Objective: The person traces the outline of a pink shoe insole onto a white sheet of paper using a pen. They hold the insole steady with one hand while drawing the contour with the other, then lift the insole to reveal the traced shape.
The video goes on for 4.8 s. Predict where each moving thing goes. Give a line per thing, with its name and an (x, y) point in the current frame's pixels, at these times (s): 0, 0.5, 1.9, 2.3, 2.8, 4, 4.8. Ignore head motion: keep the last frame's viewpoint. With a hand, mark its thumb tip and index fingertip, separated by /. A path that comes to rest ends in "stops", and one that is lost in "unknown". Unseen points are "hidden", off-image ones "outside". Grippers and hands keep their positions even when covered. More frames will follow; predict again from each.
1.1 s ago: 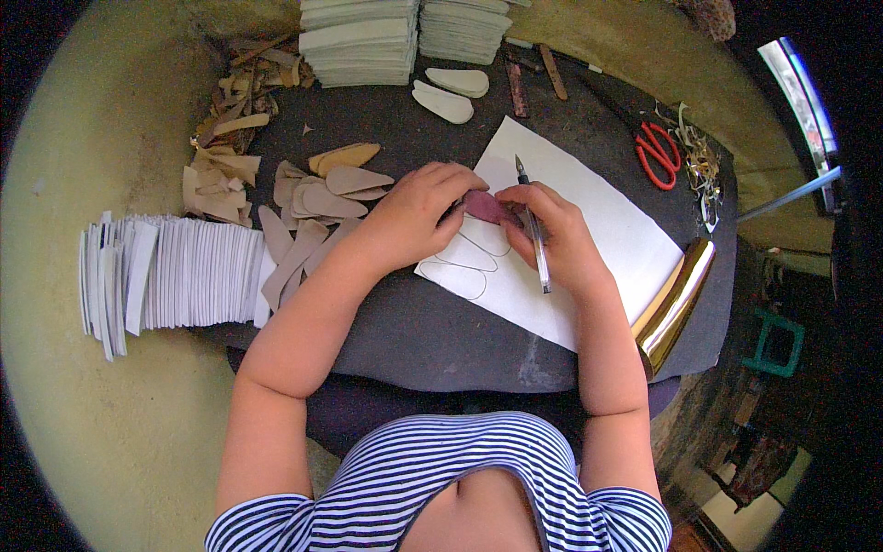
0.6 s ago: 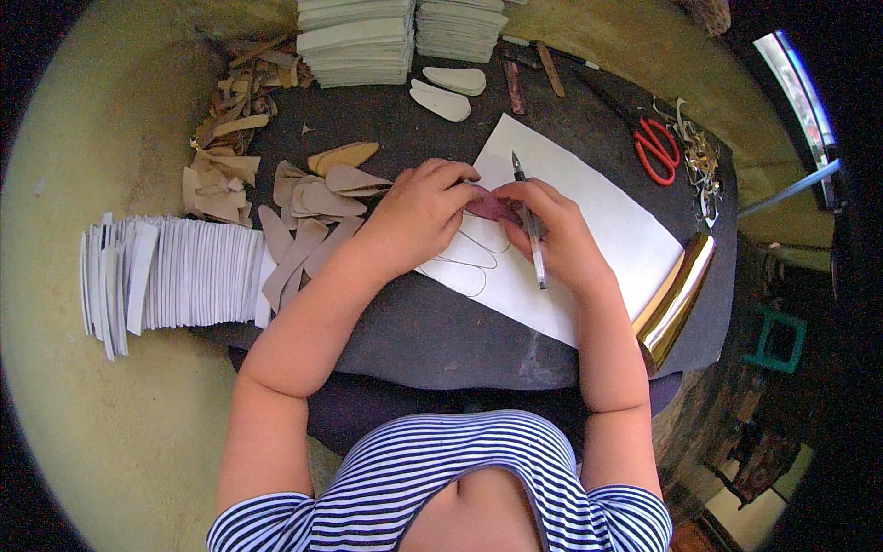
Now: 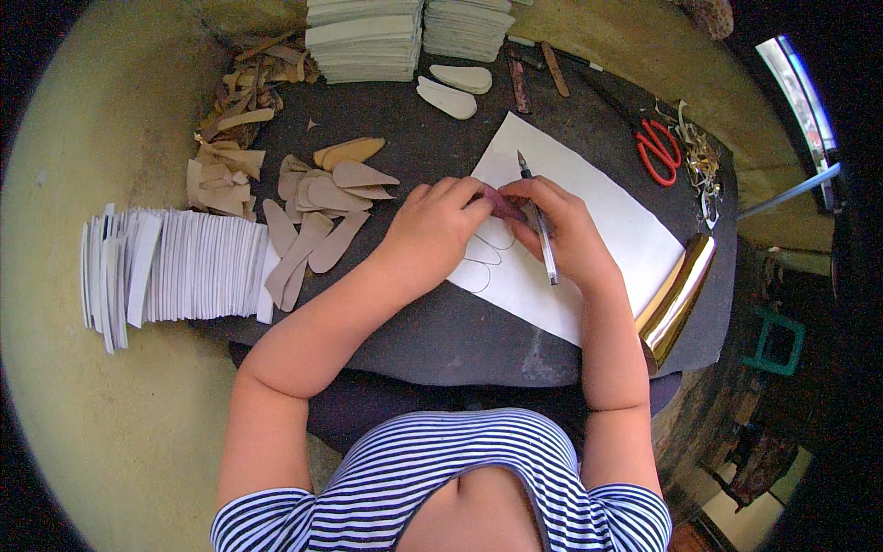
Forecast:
clear ballpoint pen with black grip: (538, 218) (537, 219) (538, 217) (540, 218) (545, 165) (470, 172) (470, 160)
left hand: (467, 221)/(484, 203) (465, 219)/(485, 200) (471, 237)/(489, 206) (501, 268)/(498, 221) (515, 268)/(507, 215) (503, 266)/(504, 233) (508, 259)/(507, 223)
right hand: (514, 225)/(506, 193) (514, 224)/(506, 195) (514, 216)/(508, 191) (518, 210)/(511, 189) (497, 189)/(490, 174) (472, 204)/(467, 186) (468, 200)/(470, 181)

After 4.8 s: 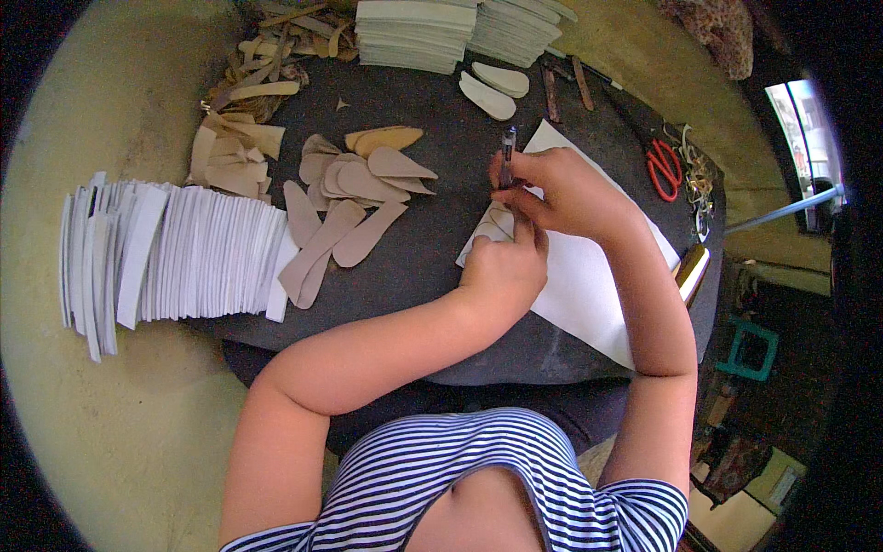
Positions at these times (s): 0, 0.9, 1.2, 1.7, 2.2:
clear ballpoint pen with black grip: (506, 161) (510, 154) (517, 155) (528, 150) (532, 156)
right hand: (501, 201)/(503, 182) (501, 194)/(503, 179) (506, 193)/(509, 180) stops

